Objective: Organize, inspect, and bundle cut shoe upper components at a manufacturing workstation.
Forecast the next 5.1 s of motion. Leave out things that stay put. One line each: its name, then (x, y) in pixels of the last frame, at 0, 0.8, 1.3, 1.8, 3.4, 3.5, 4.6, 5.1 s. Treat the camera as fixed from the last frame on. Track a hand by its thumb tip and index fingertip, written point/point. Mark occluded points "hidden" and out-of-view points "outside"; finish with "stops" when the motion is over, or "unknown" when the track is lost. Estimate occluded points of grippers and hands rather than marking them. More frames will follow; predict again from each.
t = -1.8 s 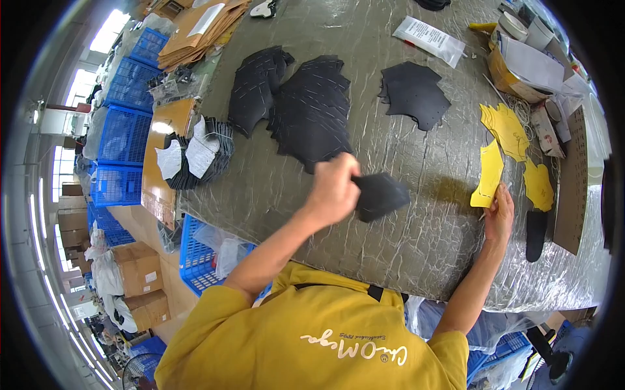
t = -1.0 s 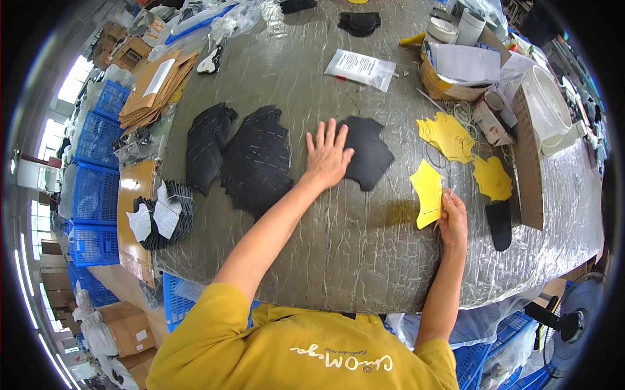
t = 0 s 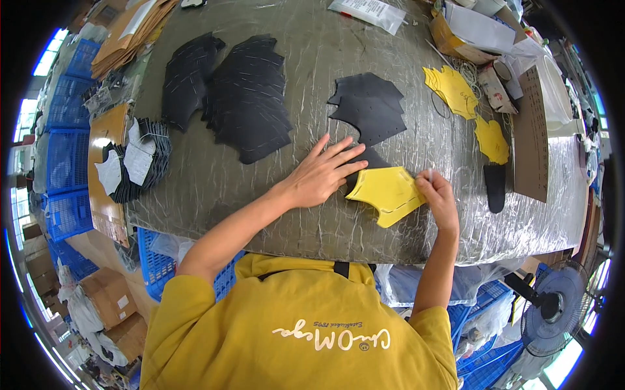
yellow pattern template: (388, 193) (363, 180) (361, 180) (360, 179) (347, 174) (347, 174) (360, 176) (360, 177)
white marking pen: hidden hidden hidden hidden (347, 165) (347, 165) (402, 158) (397, 167)
left hand: (341, 179)/(365, 161) (330, 188)/(344, 170) (325, 184)/(342, 174) (321, 180)/(348, 176) (349, 204)/(355, 181) (350, 205)/(355, 182) (345, 201)/(358, 178) (338, 199)/(358, 178)
right hand: (418, 179)/(416, 182) (389, 197)/(388, 175) (391, 194)/(386, 175) (393, 192)/(386, 173) (346, 164)/(348, 163) (345, 164)/(347, 163) (398, 152)/(397, 156) (398, 163)/(396, 164)

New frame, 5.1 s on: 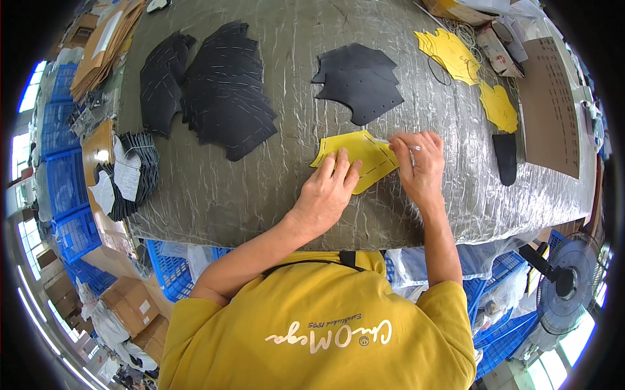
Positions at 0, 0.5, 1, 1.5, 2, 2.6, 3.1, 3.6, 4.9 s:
white marking pen: (396, 144) (418, 174) (375, 180) (388, 177) (423, 169) (418, 168) (423, 160) (400, 160) (397, 174)
left hand: (337, 185)/(355, 160) (333, 182)/(355, 160) (331, 177)/(355, 162) (331, 178)/(354, 162) (332, 179)/(355, 162) (331, 179)/(355, 162) (336, 185)/(355, 163) (347, 194)/(355, 162) (330, 182)/(355, 162)
right hand: (397, 141)/(395, 142) (414, 168)/(413, 170) (376, 176)/(377, 177) (387, 174)/(386, 174) (425, 162)/(419, 163) (418, 162)/(415, 163) (414, 162)/(412, 158) (399, 169)/(399, 160) (394, 171)/(395, 172)

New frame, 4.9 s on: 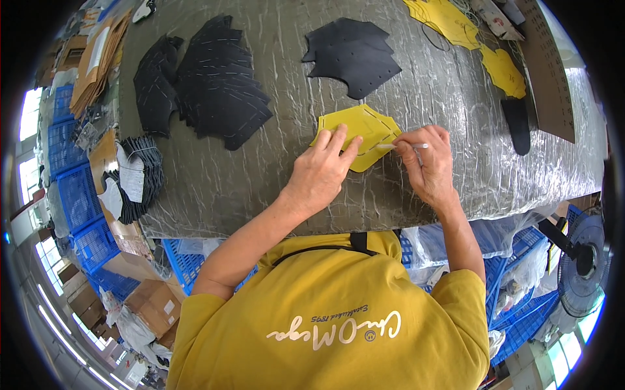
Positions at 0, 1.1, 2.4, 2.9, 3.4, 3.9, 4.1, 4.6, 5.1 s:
yellow pattern template: (359, 135) (413, 71) (486, 80) (475, 83) (398, 94) (364, 120) (364, 139) stops
white marking pen: (402, 146) hidden (476, 109) (472, 105) (442, 104) (404, 104) (401, 120) (404, 89) (405, 133)
black shoe upper piece: hidden (365, 136) (231, 116) stops
black shoe upper piece: (355, 67) (355, 67) (373, 103) (354, 116) (354, 116) hidden hidden hidden hidden
black shoe upper piece: hidden hidden (353, 51) (362, 67) (362, 51) (340, 46) stops
black shoe upper piece: (347, 32) (347, 32) (347, 32) (349, 33) (346, 16) (337, 15) stops
left hand: (334, 161)/(358, 138) (323, 139)/(339, 110) (349, 126)/(357, 95) (345, 70)/(349, 46) (336, 48)/(354, 33) (335, 130)/(346, 105) (335, 152)/(345, 127) stops
right hand: (399, 144)/(400, 144) (451, 89)/(447, 87) (481, 94)/(474, 80) (474, 94)/(469, 84) (434, 95)/(430, 90) (398, 111)/(397, 102) (398, 124)/(396, 114) (396, 106)/(395, 90) (403, 152)/(393, 129)

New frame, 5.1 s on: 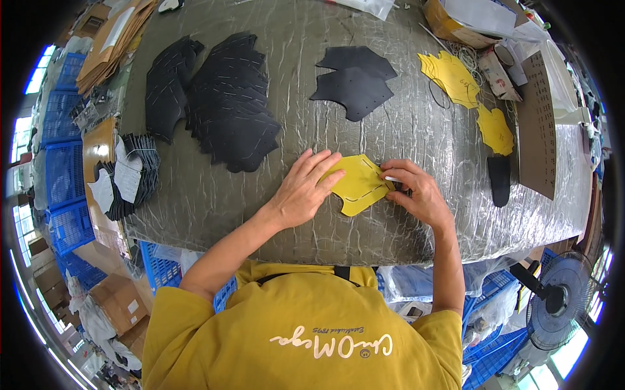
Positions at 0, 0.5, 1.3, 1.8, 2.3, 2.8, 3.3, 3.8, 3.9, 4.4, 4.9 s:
yellow pattern template: (358, 183) (356, 178) (354, 176) (354, 177) (353, 178) (355, 186) (347, 174) (338, 171) (338, 171) (348, 176) (355, 178)
white marking pen: (394, 180) (394, 180) (397, 180) (396, 181) (394, 181) (408, 156) (355, 163) (339, 166) (346, 158) (358, 147) (395, 161)
left hand: (325, 191)/(340, 171) (323, 182)/(345, 173) (339, 206)/(353, 179) (342, 208)/(352, 179) (341, 211)/(351, 181) (342, 216)/(352, 188) (347, 206)/(351, 180) (352, 209)/(354, 187) (352, 207)/(354, 185) (350, 207)/(353, 182) (336, 201)/(352, 180)
right hand: (390, 198)/(384, 175) (389, 195)/(380, 174) (390, 195)/(382, 175) (390, 197)/(382, 175) (388, 199)/(381, 177) (399, 158)/(395, 156) (349, 163)/(352, 163) (334, 167)/(337, 165) (338, 161)/(341, 159) (351, 149)/(353, 148) (390, 157)/(390, 160)

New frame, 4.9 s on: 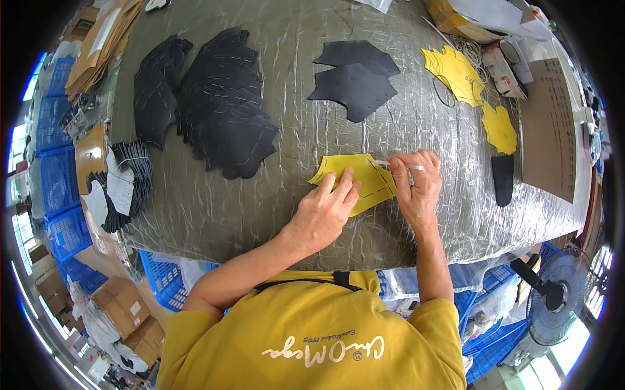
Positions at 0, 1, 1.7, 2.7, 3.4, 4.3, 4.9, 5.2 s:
yellow pattern template: (357, 180) (359, 178) (356, 179) (356, 179) (482, 137) (471, 146) (366, 186) (366, 186)
white marking pen: (399, 165) (373, 205) (392, 200) (395, 170) (485, 150) (459, 171) (410, 176) (398, 189)
black shoe upper piece: hidden hidden hidden hidden (359, 187) (248, 142) stops
black shoe upper piece: (355, 91) (355, 91) (355, 91) (355, 91) (355, 91) (368, 162) hidden hidden
left hand: (337, 205)/(354, 183) (330, 194)/(355, 181) (331, 196)/(353, 181) (331, 197)/(353, 181) (329, 170)/(337, 158) (338, 162)/(357, 139) (320, 202)/(341, 187) (328, 191)/(338, 185)
right hand: (394, 160)/(394, 163) (366, 203)/(370, 202) (384, 198)/(386, 196) (391, 176)/(394, 167) (475, 145)/(471, 136) (471, 148)/(467, 139) (398, 179)/(401, 173) (393, 203)/(395, 185)

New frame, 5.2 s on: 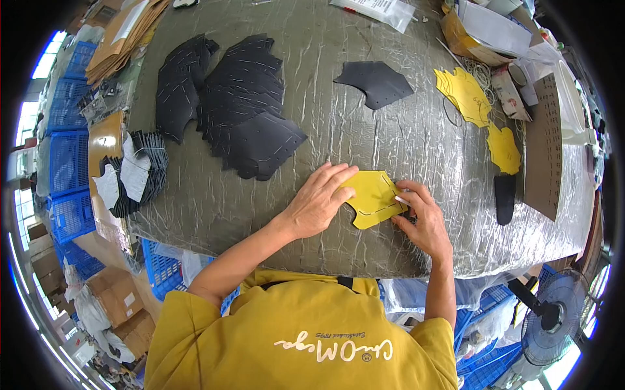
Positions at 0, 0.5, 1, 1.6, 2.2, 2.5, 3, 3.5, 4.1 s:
white marking pen: (403, 202) (407, 190) (403, 195) (404, 198) (406, 188) (408, 192) (411, 191) stops
left hand: (337, 199)/(347, 193) (338, 188)/(360, 180) (333, 193)/(358, 193) (337, 200)/(360, 198) (349, 217)/(358, 191) (350, 219)/(369, 195) (352, 214)/(368, 192) (353, 215)/(369, 194) (347, 213)/(366, 193)

